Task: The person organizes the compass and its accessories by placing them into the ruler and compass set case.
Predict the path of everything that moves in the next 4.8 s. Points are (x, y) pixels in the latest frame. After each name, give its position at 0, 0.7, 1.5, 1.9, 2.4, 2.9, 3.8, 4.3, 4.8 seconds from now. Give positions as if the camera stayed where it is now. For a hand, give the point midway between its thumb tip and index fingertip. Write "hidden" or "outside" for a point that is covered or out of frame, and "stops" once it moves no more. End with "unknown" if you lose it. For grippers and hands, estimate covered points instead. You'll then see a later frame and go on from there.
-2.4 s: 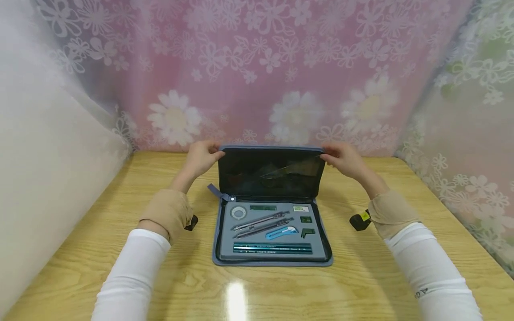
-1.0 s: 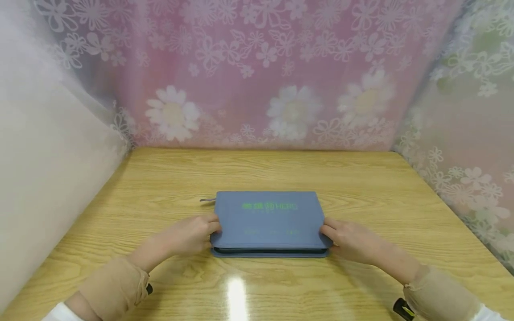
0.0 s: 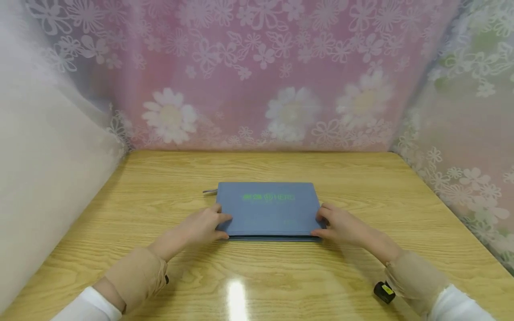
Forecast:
left hand: (235, 228) (237, 216) (272, 220) stops
right hand: (320, 230) (319, 207) (318, 182) (317, 180) (322, 187) (319, 185) (323, 194) (325, 201) (328, 210)

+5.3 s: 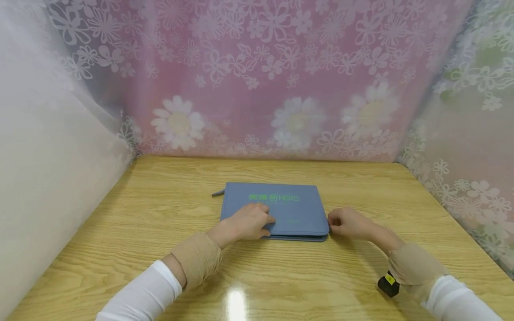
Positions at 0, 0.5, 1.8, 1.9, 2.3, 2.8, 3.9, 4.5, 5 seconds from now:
left hand: (277, 228) (277, 229) (277, 229) (277, 229) (277, 229) (277, 229) (278, 229) (273, 230) (240, 227)
right hand: (335, 227) (335, 234) (328, 243) (327, 243) (321, 242) (314, 243) (290, 243) (282, 243) (284, 244)

